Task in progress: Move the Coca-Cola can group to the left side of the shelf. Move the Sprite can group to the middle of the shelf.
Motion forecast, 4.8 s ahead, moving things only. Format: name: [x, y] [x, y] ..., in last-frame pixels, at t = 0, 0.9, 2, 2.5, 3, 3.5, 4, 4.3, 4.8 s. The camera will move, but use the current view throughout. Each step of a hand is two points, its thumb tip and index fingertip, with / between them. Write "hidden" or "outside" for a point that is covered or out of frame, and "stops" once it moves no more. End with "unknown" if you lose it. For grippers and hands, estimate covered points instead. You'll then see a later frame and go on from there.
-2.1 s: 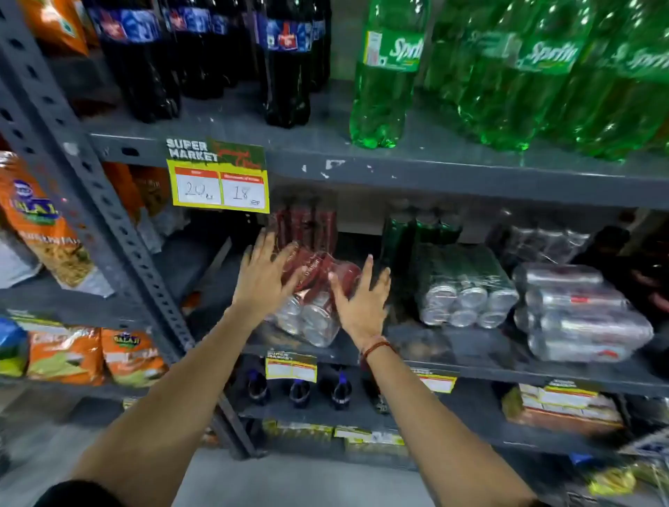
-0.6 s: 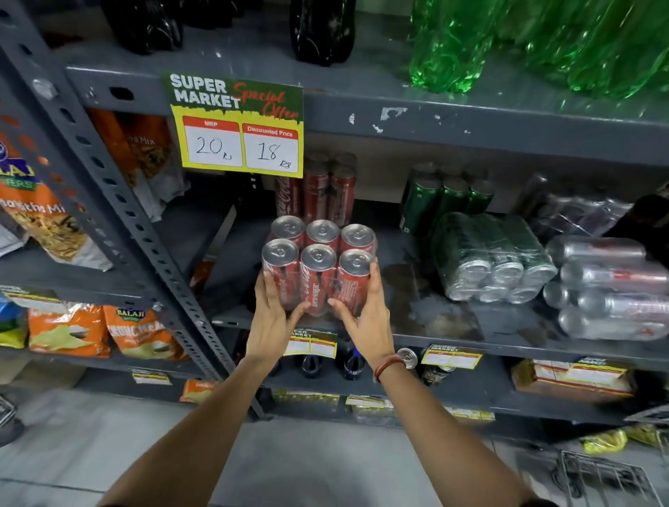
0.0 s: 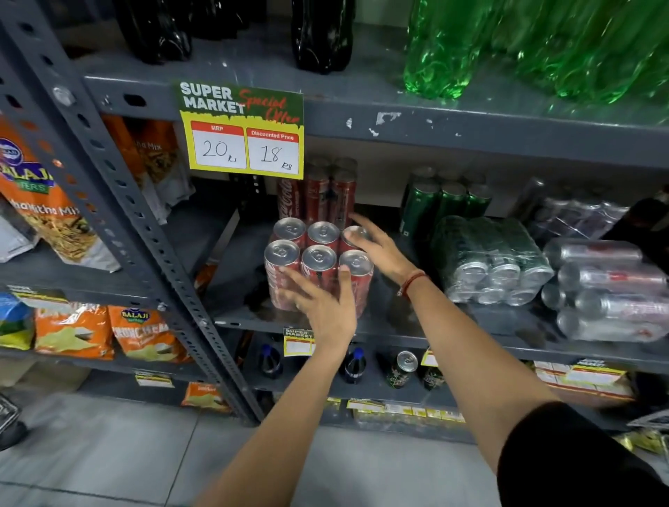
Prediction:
red Coca-Cola can six-pack: [319, 263] [307, 255] [305, 252] [307, 254] [299, 252] [275, 256] stops
green Sprite can six-pack: [489, 260] [489, 260] [489, 260] [489, 260] [489, 260] [494, 263] [483, 261] [481, 267] [480, 276]
left hand: [350, 264]/[285, 265] [292, 238]/[274, 220] [279, 275]/[281, 219] [284, 282]/[259, 248] [294, 264]/[253, 229] [499, 241]/[455, 218] [486, 250]/[449, 218] [470, 287]/[441, 236] [460, 312]/[433, 270]
right hand: [343, 233]/[346, 218] [316, 252]/[349, 226] [311, 262]/[342, 239] [313, 276]/[361, 227] [357, 263]/[395, 220] [514, 236]/[541, 228] [507, 246]/[527, 236] [499, 280]/[542, 252] [500, 303]/[548, 271]

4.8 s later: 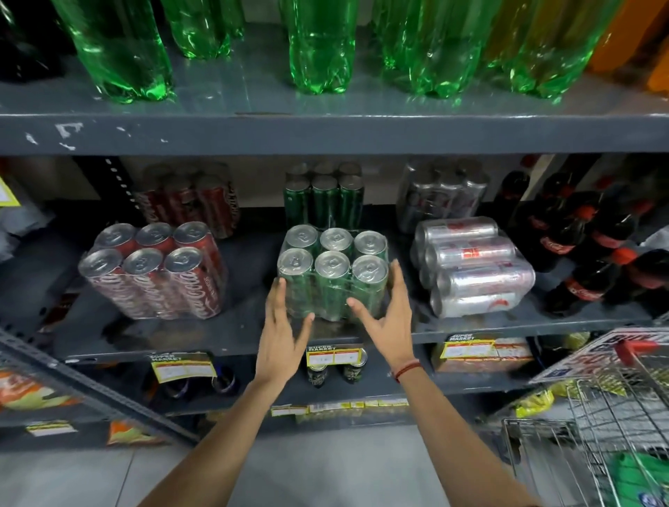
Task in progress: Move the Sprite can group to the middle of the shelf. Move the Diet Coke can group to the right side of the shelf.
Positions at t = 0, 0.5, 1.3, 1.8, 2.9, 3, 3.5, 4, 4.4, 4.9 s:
green Sprite can six-pack: [333, 272] [332, 273] [326, 264] [326, 262] [339, 258] stops
silver Diet Coke can six-pack: [473, 267] [473, 267] [473, 267] [473, 267] [473, 269] [465, 268] [452, 276] [462, 263] [459, 270] [447, 272]
left hand: [316, 311]/[281, 273] [336, 261]/[292, 250] [321, 235]/[317, 211] [378, 282]/[305, 255] [400, 242]/[374, 174] [444, 235]/[423, 168] [492, 237]/[469, 217] [483, 228]/[466, 198] [463, 251]/[433, 216] [452, 270]/[417, 236]
right hand: [351, 296]/[394, 258] [351, 250]/[348, 235] [311, 278]/[351, 252] [328, 223]/[333, 214] [425, 242]/[456, 217] [464, 242]/[494, 225] [502, 263]/[527, 287] [518, 247]/[546, 249] [493, 276]/[523, 246] [490, 288]/[527, 251]

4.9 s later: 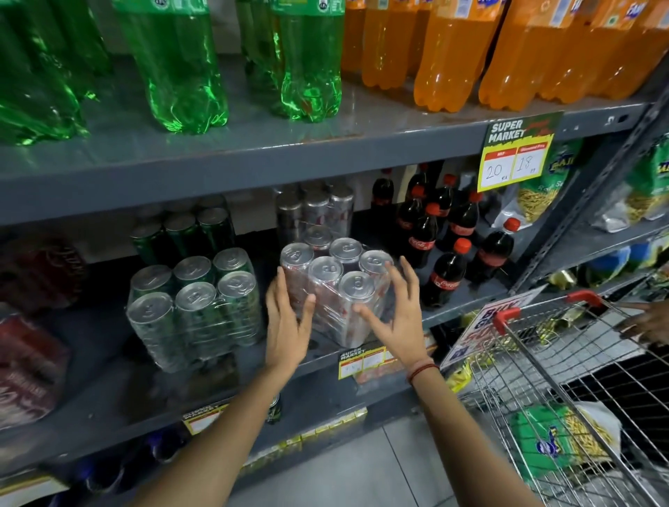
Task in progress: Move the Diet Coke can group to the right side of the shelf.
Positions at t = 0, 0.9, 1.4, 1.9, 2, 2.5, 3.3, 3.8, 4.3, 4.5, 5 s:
silver Diet Coke can six-pack: [334, 287] [343, 271] [342, 271] [338, 269] [337, 263] [339, 262] [339, 265] [348, 279] [350, 285] [352, 288] [357, 288]
left hand: [315, 294]/[278, 264] [335, 314]/[310, 258] [396, 309]/[318, 281] [374, 298]/[305, 277] [357, 294]/[297, 267] [326, 289]/[290, 241] [332, 317]/[289, 270] [332, 331]/[296, 296] [336, 345]/[308, 303] [338, 350]/[311, 305] [344, 347]/[305, 297]
right hand: [354, 304]/[381, 260] [348, 289]/[366, 261] [357, 235]/[378, 210] [355, 245]/[369, 221] [356, 251]/[374, 224] [342, 260]/[384, 237] [364, 301]/[390, 248] [374, 318]/[398, 260] [380, 327]/[403, 265] [383, 330]/[406, 268] [366, 326]/[419, 264]

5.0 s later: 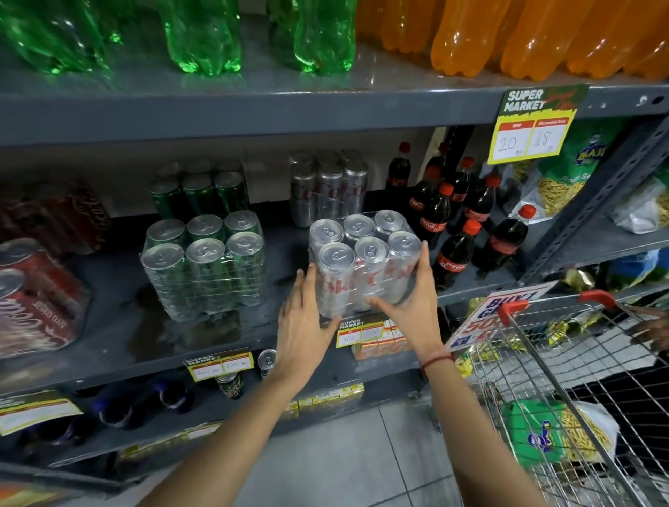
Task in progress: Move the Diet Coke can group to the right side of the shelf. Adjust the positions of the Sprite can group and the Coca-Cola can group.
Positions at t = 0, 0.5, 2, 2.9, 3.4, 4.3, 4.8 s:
red Coca-Cola can six-pack: [37, 299] [37, 299] [37, 299] [76, 288] [94, 287] [87, 305] [86, 308]
green Sprite can six-pack: [204, 264] [204, 264] [202, 294] [192, 292] stops
left hand: [342, 314]/[308, 261] [195, 296]/[150, 234] [184, 326]/[158, 263] outside outside outside outside
right hand: [365, 295]/[425, 240] [225, 287]/[256, 214] [224, 321]/[243, 257] outside/[11, 251] outside/[13, 259] outside outside

